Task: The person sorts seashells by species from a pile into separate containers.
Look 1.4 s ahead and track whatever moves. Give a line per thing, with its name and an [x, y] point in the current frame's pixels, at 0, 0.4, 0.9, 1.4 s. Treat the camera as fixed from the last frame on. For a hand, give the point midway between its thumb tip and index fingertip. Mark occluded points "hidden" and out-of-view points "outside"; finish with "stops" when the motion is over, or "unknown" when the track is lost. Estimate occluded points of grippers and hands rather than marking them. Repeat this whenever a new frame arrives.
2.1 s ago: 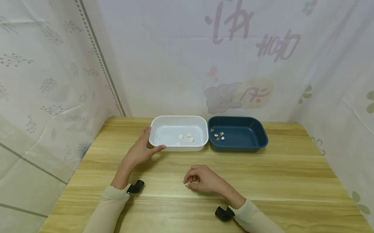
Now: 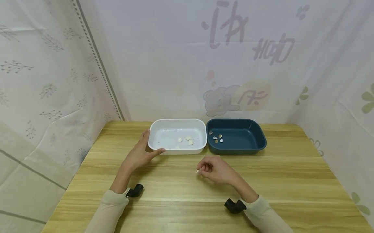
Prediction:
small white seashell: [198, 171] [206, 161] [216, 150] [226, 139]
right hand: [195, 173] [202, 163] [212, 152] [223, 141]

